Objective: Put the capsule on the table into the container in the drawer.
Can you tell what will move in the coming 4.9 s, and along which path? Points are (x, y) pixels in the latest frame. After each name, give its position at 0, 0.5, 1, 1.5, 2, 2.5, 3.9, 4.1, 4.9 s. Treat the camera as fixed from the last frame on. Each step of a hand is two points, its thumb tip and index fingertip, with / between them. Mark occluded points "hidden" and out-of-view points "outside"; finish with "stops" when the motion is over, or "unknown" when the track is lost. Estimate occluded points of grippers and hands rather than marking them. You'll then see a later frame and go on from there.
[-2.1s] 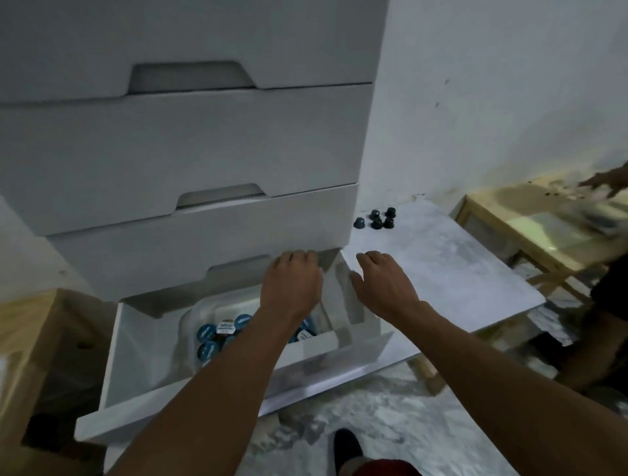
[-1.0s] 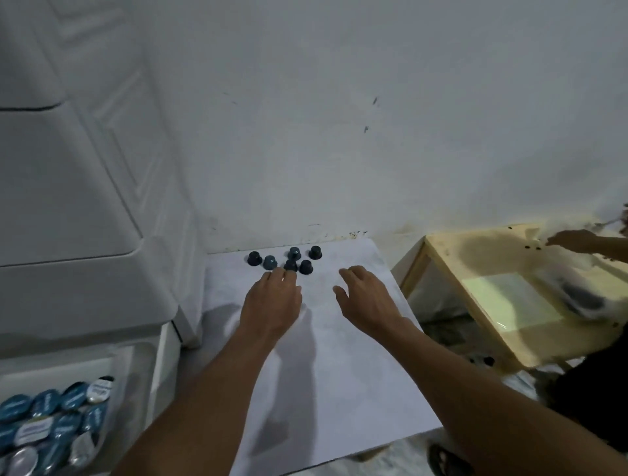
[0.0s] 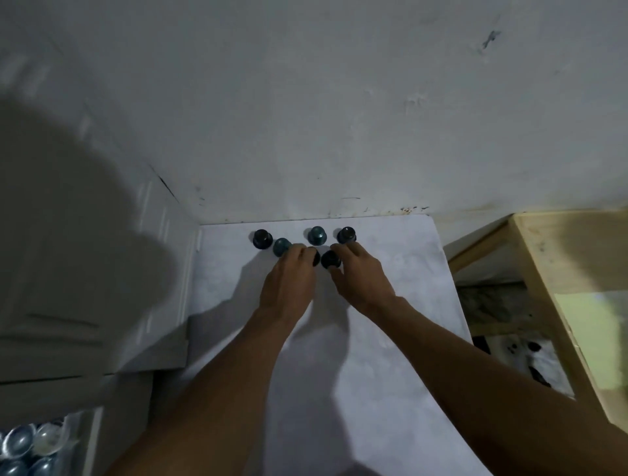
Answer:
dark capsule with blue lid: (314, 258) (315, 261) (309, 263) (322, 294) (237, 372) outside outside outside outside
dark capsule with blue lid: (330, 259) (330, 261) (339, 265) (360, 288) (304, 349) outside outside outside outside
left hand: (308, 266)/(313, 252) (311, 263)/(315, 258) (309, 264)/(305, 255) (324, 308)/(312, 292) (261, 403)/(236, 367) outside outside outside outside
right hand: (334, 264)/(331, 253) (334, 262)/(332, 264) (341, 274)/(335, 254) (363, 307)/(363, 298) (291, 391)/(297, 355) outside outside outside outside

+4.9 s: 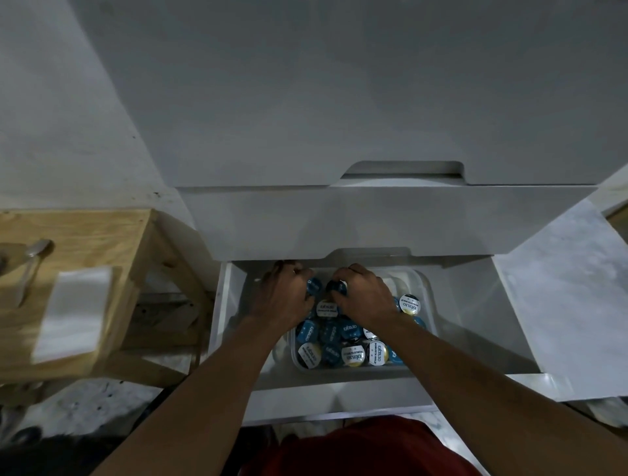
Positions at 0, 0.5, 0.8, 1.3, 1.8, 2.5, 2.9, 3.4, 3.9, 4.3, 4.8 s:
dark capsule with blue lid: (313, 287) (314, 289) (313, 289) (306, 288) (300, 287) stops
black capsule with blue lid: (470, 202) (470, 202) (470, 202) (470, 202) (470, 202) (470, 202) (470, 202) (470, 202) (473, 202) (471, 200) (527, 184)
teal capsule with blue lid: (486, 207) (486, 207) (486, 207) (486, 207) (486, 207) (486, 207) (486, 207) (486, 207) (484, 207) (483, 207) (541, 195)
left hand: (312, 294)/(311, 269) (308, 289)/(312, 278) (303, 287)/(306, 276) (326, 287)/(323, 275) (473, 306)/(467, 288) outside (568, 236)/(565, 228) (499, 205)/(493, 201) (478, 199)/(474, 189) (477, 198)/(473, 193) (539, 185)/(527, 176)
right hand: (332, 290)/(333, 277) (337, 284)/(329, 276) (333, 285)/(324, 278) (352, 285)/(354, 269) (525, 300)/(527, 290) outside outside/(627, 230) (535, 205)/(527, 200) (493, 199)/(485, 195) (493, 199)/(488, 202) (555, 196)/(544, 184)

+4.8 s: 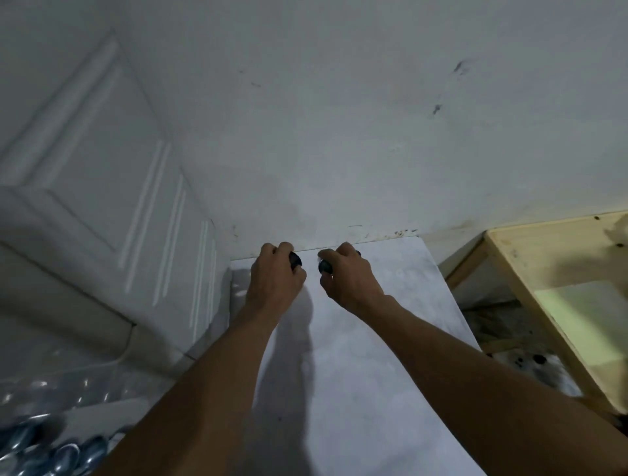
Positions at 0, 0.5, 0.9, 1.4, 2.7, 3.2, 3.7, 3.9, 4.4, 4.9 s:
black capsule with blue lid: (294, 260) (318, 308) (354, 391) outside outside outside (23, 435) (31, 434) (41, 428) (47, 431)
teal capsule with blue lid: (325, 266) (365, 310) (419, 380) (376, 468) outside (56, 439) (62, 435) (64, 435) (69, 427) (73, 427)
left hand: (299, 264)/(291, 251) (326, 321)/(316, 290) (383, 414)/(360, 381) outside outside outside outside/(9, 434) (4, 472)/(24, 426) (18, 454)/(31, 414) (24, 451)/(34, 420)
right hand: (328, 272)/(321, 255) (364, 320)/(364, 298) (423, 399)/(419, 382) outside/(365, 450) outside (37, 470)/(41, 425) (39, 469)/(50, 421) (43, 464)/(51, 417) (51, 451)/(62, 425) (53, 444)/(69, 421)

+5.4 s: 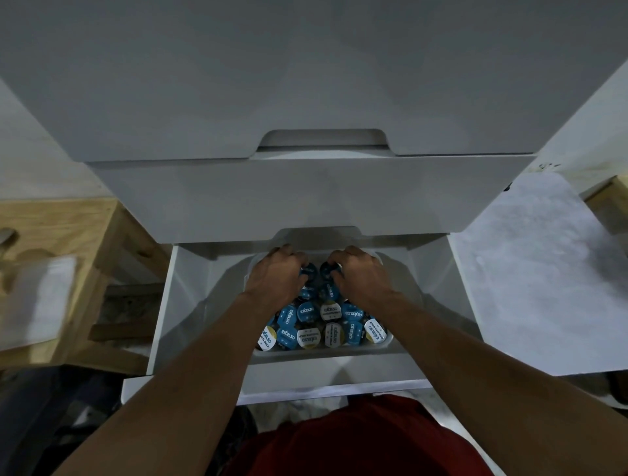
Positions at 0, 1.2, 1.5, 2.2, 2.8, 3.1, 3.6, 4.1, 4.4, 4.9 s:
teal capsule with white lid: (479, 182) (479, 182) (479, 182) (479, 182) (479, 182) (479, 182) (479, 182) (487, 185) (489, 184) (542, 181)
black capsule with blue lid: (508, 187) (508, 187) (508, 187) (508, 187) (508, 187) (508, 187) (508, 187) (503, 182) (509, 182) (571, 183)
left hand: (307, 273)/(306, 259) (304, 287)/(307, 264) (324, 270)/(319, 254) (573, 279)/(554, 268) (582, 213)/(568, 206) (565, 183)/(556, 171) (510, 175)/(506, 168) (493, 182)/(487, 176) (494, 182)/(488, 177) (548, 182)/(544, 172)
right hand: (334, 270)/(329, 262) (330, 269)/(326, 259) (353, 269)/(357, 258) (611, 286)/(608, 275) (620, 226)/(614, 214) (588, 195)/(585, 183) (536, 180)/(528, 172) (507, 179)/(499, 173) (512, 181)/(509, 179) (575, 189)/(573, 178)

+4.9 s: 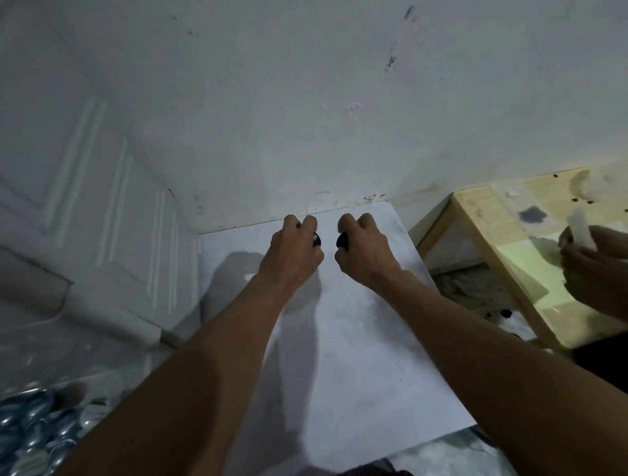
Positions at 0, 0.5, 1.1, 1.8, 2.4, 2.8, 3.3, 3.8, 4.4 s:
teal capsule with white lid: (315, 240) (295, 301) (107, 457) outside (6, 421) (29, 409) (41, 402) (55, 400) (47, 401)
black capsule with blue lid: (342, 241) (345, 296) (194, 403) (20, 462) (72, 401) (79, 392) (88, 388) (95, 387) (95, 390)
left hand: (313, 245)/(310, 233) (302, 314)/(290, 278) (141, 474)/(115, 436) outside (19, 442)/(12, 413) (33, 429)/(36, 393) (43, 417)/(47, 381) (53, 409)/(60, 378) (48, 410)/(53, 377)
right hand: (346, 248)/(344, 235) (348, 306)/(354, 296) (192, 428)/(181, 385) outside/(1, 437) (62, 427)/(72, 382) (66, 413)/(82, 370) (79, 406)/(88, 369) (86, 397)/(92, 372) (103, 389)/(102, 381)

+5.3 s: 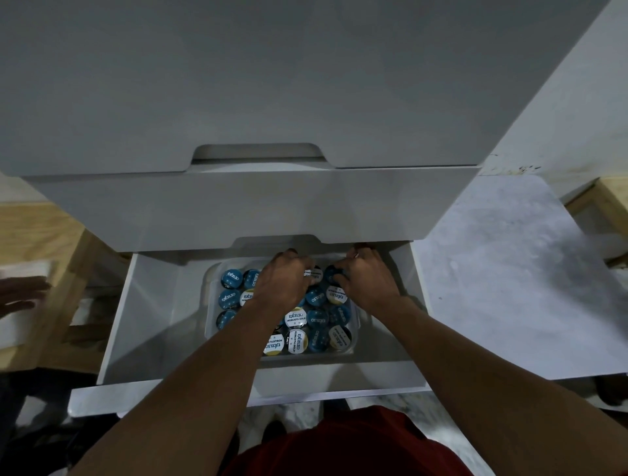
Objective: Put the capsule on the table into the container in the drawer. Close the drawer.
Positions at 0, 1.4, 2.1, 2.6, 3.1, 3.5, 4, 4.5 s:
teal capsule with white lid: (313, 274) (301, 301) (301, 301) (301, 301) (301, 301) hidden hidden hidden
black capsule with blue lid: (333, 274) (327, 296) (327, 296) (327, 296) (327, 296) hidden hidden hidden
white plastic drawer: (270, 335) (270, 335) (270, 335) (279, 337) (275, 299) (280, 283) (279, 269) (282, 260)
left hand: (316, 275)/(312, 261) (273, 344)/(270, 319) (276, 472)/(243, 413) (268, 463)/(233, 406) (262, 388)/(228, 338) (269, 347)/(239, 300) (264, 320)/(236, 274) (269, 301)/(241, 257)
right hand: (335, 275)/(335, 262) (338, 357)/(351, 334) (320, 468)/(342, 404) (301, 451)/(339, 395) (288, 381)/(327, 337) (290, 336)/(326, 291) (290, 315)/(327, 271) (291, 297)/(325, 253)

